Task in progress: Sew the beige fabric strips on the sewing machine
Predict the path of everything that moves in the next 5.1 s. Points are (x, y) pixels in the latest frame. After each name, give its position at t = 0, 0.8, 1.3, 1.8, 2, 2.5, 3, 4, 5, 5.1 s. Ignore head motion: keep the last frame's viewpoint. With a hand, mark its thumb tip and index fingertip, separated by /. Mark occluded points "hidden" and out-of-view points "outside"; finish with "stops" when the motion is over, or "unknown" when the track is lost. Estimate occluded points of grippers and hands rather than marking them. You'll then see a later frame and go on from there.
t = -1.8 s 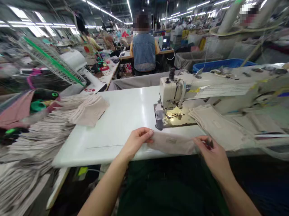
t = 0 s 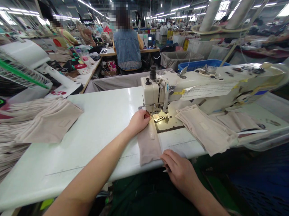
beige fabric strip: (149, 143) (148, 136) (148, 134) (147, 129) (146, 127) (144, 121) (143, 116) (140, 109) (136, 107) (127, 107)
beige fabric strip: (207, 128) (207, 128) (207, 128) (207, 128) (207, 128) (207, 128) (207, 128) (207, 128) (199, 120) (200, 127)
small metal thread snips: (165, 169) (167, 173) (165, 167) (163, 156) (163, 153) (162, 145) (163, 142) (190, 138) (214, 143) (201, 150)
left hand: (148, 118)/(148, 120) (157, 160)/(165, 150) (158, 170)/(164, 153) (157, 163)/(161, 148) (157, 159)/(160, 146) (155, 150)/(158, 138) (154, 142)/(157, 132) (151, 128)/(153, 122) (149, 126)/(150, 117) (144, 122)/(142, 119)
right hand: (171, 163)/(161, 162) (171, 165)/(159, 155) (169, 161)/(159, 155) (168, 154)/(158, 147) (167, 150)/(157, 144) (163, 142)/(155, 137) (167, 140)/(159, 135) (192, 137)/(185, 132) (207, 134)/(205, 129) (196, 141)/(192, 137)

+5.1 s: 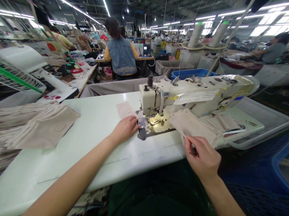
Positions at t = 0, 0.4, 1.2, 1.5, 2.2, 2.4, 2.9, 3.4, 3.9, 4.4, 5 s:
beige fabric strip: (126, 112) (100, 120) stops
beige fabric strip: (192, 128) (153, 147) (151, 148) (149, 148) (147, 145) (147, 144) (147, 144) (147, 141) (146, 137) (144, 130) (142, 124)
small metal thread snips: (193, 148) (157, 167) (183, 151) (171, 165) (165, 170) (165, 171) (163, 169) (165, 172) (162, 165) (160, 156) (158, 147)
left hand: (141, 126)/(140, 123) (148, 133)/(146, 134) (142, 125)/(141, 127) (146, 124)/(146, 127) (145, 122)/(144, 124) (145, 122)/(145, 124) (144, 120)/(144, 122) (140, 145)/(145, 141) (152, 163)/(156, 156) (152, 156)/(157, 150) (150, 146)/(155, 141)
right hand: (189, 141)/(185, 137) (156, 159)/(150, 154) (169, 151)/(169, 152) (163, 164)/(161, 163) (167, 163)/(159, 161) (168, 164)/(158, 161) (166, 162)/(158, 161) (167, 164)/(157, 158) (164, 160)/(156, 152) (162, 153)/(154, 147) (160, 144)/(152, 139)

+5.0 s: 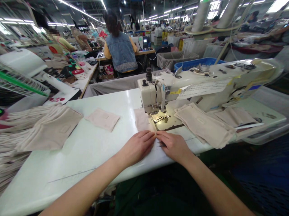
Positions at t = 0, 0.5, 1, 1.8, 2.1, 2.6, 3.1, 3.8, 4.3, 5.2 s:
beige fabric strip: (144, 122) (142, 118) (140, 113) (139, 110) (137, 109) (124, 114) (121, 117) stops
beige fabric strip: (204, 124) (204, 124) (204, 124) (204, 124) (204, 124) (193, 121) (132, 161) (160, 150) (155, 150) (148, 145)
small metal thread snips: (162, 145) (161, 141) (167, 143) (195, 129) (191, 127) (195, 126) (177, 159) (195, 139) (189, 147) (169, 166)
left hand: (153, 145)/(158, 139) (151, 137)/(155, 132) (149, 129)/(153, 126) (147, 124)/(153, 120) (147, 124)/(150, 119) (133, 133)/(137, 124) (150, 128)/(158, 135) (144, 126)/(147, 127) (145, 120)/(142, 123) (147, 119)/(147, 122)
right hand: (163, 142)/(155, 137) (164, 140)/(155, 134) (171, 142)/(162, 135) (191, 126)/(189, 123) (187, 126)/(187, 123) (190, 124)/(190, 124) (174, 149)/(168, 146) (179, 139)/(181, 137) (176, 145)/(178, 151) (169, 161)/(162, 160)

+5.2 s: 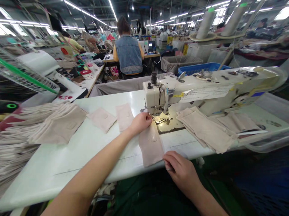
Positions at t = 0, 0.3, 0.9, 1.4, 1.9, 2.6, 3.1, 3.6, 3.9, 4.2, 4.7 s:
beige fabric strip: (151, 143) (151, 143) (151, 141) (150, 136) (149, 131) (146, 123) (144, 118) (143, 113) (141, 111) (141, 110) (137, 110)
beige fabric strip: (207, 129) (207, 129) (207, 129) (207, 129) (207, 129) (207, 129) (207, 129) (207, 129) (207, 129) (207, 129) (202, 123)
small metal thread snips: (169, 167) (168, 169) (166, 164) (168, 169) (166, 159) (162, 145) (163, 142) (181, 138) (198, 134) (201, 134) (221, 142)
left hand: (149, 120)/(149, 123) (150, 120)/(149, 122) (148, 117)/(148, 118) (155, 166)/(162, 157) (157, 161)/(161, 151) (155, 146)/(158, 139) (153, 137)/(156, 132) (152, 129)/(154, 125) (151, 126)/(154, 122) (151, 125)/(153, 121) (147, 125)/(149, 118)
right hand: (169, 162)/(163, 161) (170, 163)/(162, 161) (170, 161)/(162, 159) (173, 166)/(161, 155) (169, 157)/(160, 149) (165, 144)/(156, 137) (166, 141)/(159, 134) (184, 136)/(177, 131) (195, 132)/(194, 126) (196, 131)/(197, 130) (216, 133)/(211, 129)

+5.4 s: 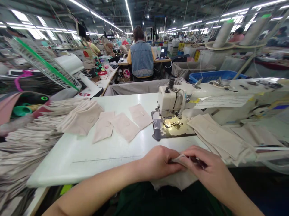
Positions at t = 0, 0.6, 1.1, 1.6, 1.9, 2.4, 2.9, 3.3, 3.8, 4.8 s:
beige fabric strip: (176, 174) (173, 149) (164, 148) (162, 145) (162, 144) (162, 144) (162, 143) (161, 136) (160, 135) (159, 124)
small metal thread snips: (199, 163) (213, 159) (190, 172) (183, 171) (179, 171) (178, 170) (176, 166) (178, 172) (175, 163) (171, 146)
left hand: (184, 169)/(177, 170) (162, 129)/(158, 132) (162, 125)/(161, 128) (160, 123)/(161, 126) (160, 122)/(160, 125) (160, 122)/(160, 125) (158, 120)/(156, 119) (165, 150)/(170, 147) (167, 164)/(172, 158) (166, 148)/(169, 143)
right hand: (185, 158)/(184, 160) (199, 153)/(198, 159) (181, 164)/(178, 164) (181, 165)/(175, 163) (180, 165)/(173, 164) (180, 164)/(173, 164) (179, 164)/(173, 162) (183, 168)/(171, 158) (182, 165)/(170, 155) (175, 146)/(166, 140)

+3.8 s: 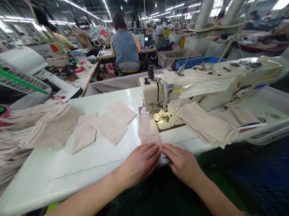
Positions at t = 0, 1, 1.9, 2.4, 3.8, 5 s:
beige fabric strip: (149, 133) (146, 121) (142, 113) (140, 109) (121, 113) (121, 116)
beige fabric strip: (206, 123) (206, 123) (206, 123) (206, 123) (199, 121) (158, 142)
small metal thread snips: (166, 158) (161, 142) (161, 137) (167, 137) (197, 113) (193, 150)
left hand: (158, 162)/(162, 154) (155, 145)/(158, 139) (152, 132)/(154, 128) (150, 125)/(153, 121) (134, 131)/(129, 132) (145, 119)/(143, 125)
right hand: (173, 159)/(161, 151) (165, 141)/(156, 136) (166, 137)/(156, 130) (171, 137)/(161, 129) (194, 111)/(191, 109) (178, 148)/(178, 140)

